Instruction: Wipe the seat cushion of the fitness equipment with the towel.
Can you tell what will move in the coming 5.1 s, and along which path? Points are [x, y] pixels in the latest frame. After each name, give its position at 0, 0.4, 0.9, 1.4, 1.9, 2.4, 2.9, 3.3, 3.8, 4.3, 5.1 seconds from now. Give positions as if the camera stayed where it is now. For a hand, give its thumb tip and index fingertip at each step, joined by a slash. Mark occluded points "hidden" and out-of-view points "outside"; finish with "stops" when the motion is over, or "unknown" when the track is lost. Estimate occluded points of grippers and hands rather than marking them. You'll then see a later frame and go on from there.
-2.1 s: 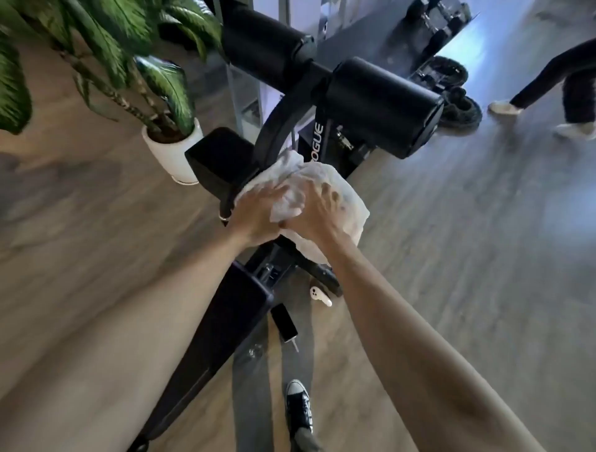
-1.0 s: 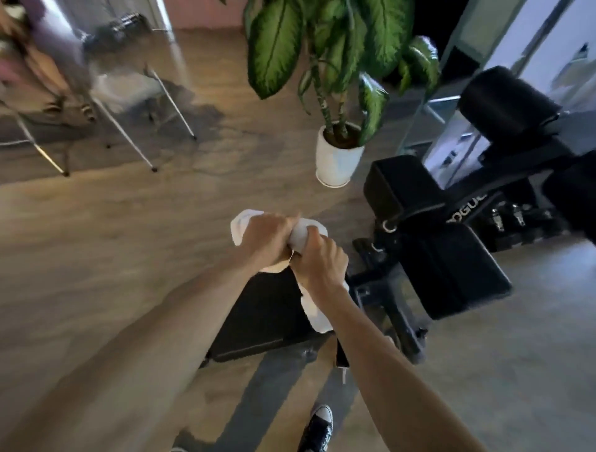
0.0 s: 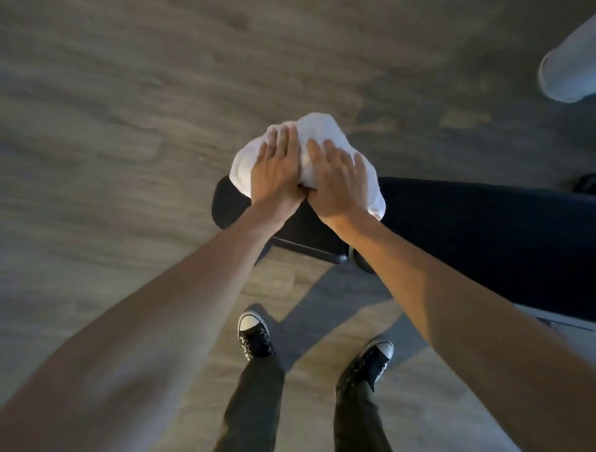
white towel: [306, 163] [297, 215] [261, 176] [277, 212] [302, 192] [322, 184] [352, 238] [386, 194] [408, 254] [436, 187] [472, 228]
left hand: [300, 175]/[287, 127] [278, 243]/[269, 202] [240, 207]/[228, 163] [265, 253]/[241, 215] [301, 232]/[284, 187] [318, 218]/[308, 172] [349, 287]/[336, 236] [378, 227]/[376, 179] [393, 299]/[392, 248] [419, 215]/[426, 169] [444, 265]/[457, 218]
right hand: [311, 181]/[314, 141] [281, 251]/[282, 209] [242, 204]/[240, 166] [258, 253]/[255, 218] [303, 229]/[297, 194] [326, 208]/[319, 178] [353, 287]/[346, 242] [395, 214]/[387, 183] [404, 303]/[406, 256] [438, 213]/[437, 176] [462, 265]/[477, 224]

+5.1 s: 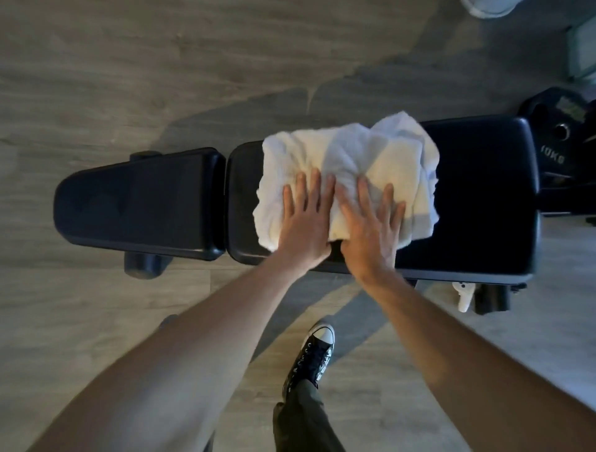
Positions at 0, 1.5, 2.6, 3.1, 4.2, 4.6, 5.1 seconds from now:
white towel: [346, 185] [464, 152] [502, 134] [482, 216] [388, 167] [328, 218] [301, 143]
left hand: [329, 237]/[326, 176] [440, 203]/[453, 143] [494, 178]/[499, 116] [465, 263]/[474, 210] [348, 227]/[363, 166] [292, 284]/[300, 222] [275, 188]/[279, 129]
right hand: [347, 233]/[345, 178] [470, 203]/[473, 146] [516, 177]/[518, 123] [477, 277]/[494, 221] [387, 220]/[382, 171] [324, 286]/[317, 229] [305, 174]/[290, 133]

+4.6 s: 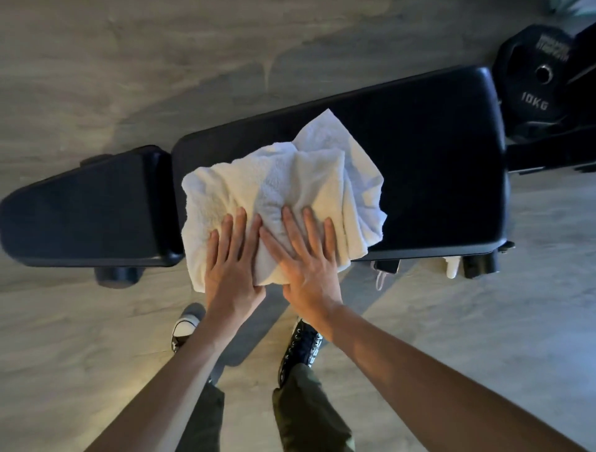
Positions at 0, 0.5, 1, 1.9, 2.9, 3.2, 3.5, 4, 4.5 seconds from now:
white towel: [281, 207] [240, 129] [211, 200] [96, 167] [37, 205] [58, 227] [12, 174] [96, 233] [124, 155]
left hand: [254, 281]/[251, 216] [222, 182]/[214, 116] [199, 264]/[180, 213] [84, 214]/[65, 160] [52, 265]/[14, 220] [62, 283]/[28, 243] [31, 218]/outside [98, 290]/[71, 245] [113, 202]/[103, 153]
right hand: [288, 279]/[267, 222] [250, 162]/[224, 119] [218, 262]/[190, 216] [114, 198]/[78, 166] [82, 233]/[44, 204] [96, 259]/[63, 229] [46, 187]/[2, 156] [130, 277]/[83, 246] [154, 177]/[120, 142]

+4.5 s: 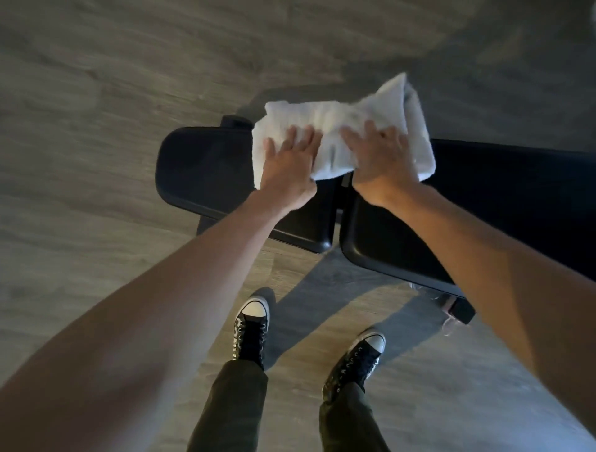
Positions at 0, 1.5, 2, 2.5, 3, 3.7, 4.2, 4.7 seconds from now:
white towel: [341, 136] [423, 231] [523, 176] [497, 201] [478, 261] outside [565, 266] outside
left hand: [303, 175]/[317, 126] [380, 284]/[391, 227] [470, 200]/[496, 142] [446, 246]/[473, 195] [431, 307]/[457, 253] [539, 207]/[577, 152] [504, 303]/[551, 258] outside
right hand: [361, 167]/[345, 122] [438, 293]/[435, 249] [540, 206]/[564, 164] [505, 256]/[514, 211] [486, 327]/[499, 276] outside [566, 327]/[586, 272] outside

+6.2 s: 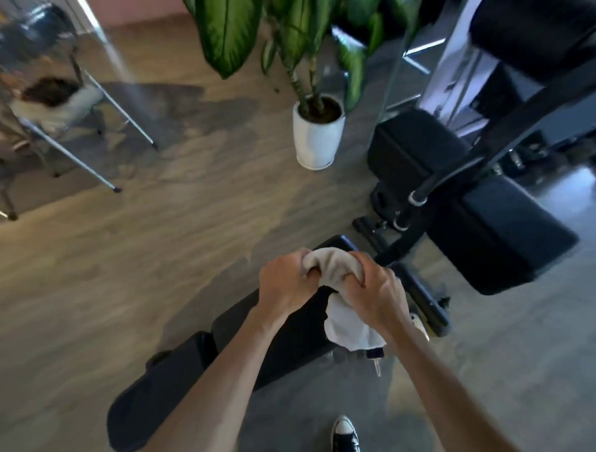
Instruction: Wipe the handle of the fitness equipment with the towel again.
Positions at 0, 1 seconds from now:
white towel: [343, 294] outside
left hand: [312, 268]/[315, 263] [581, 150]/outside
right hand: [350, 272]/[344, 259] outside

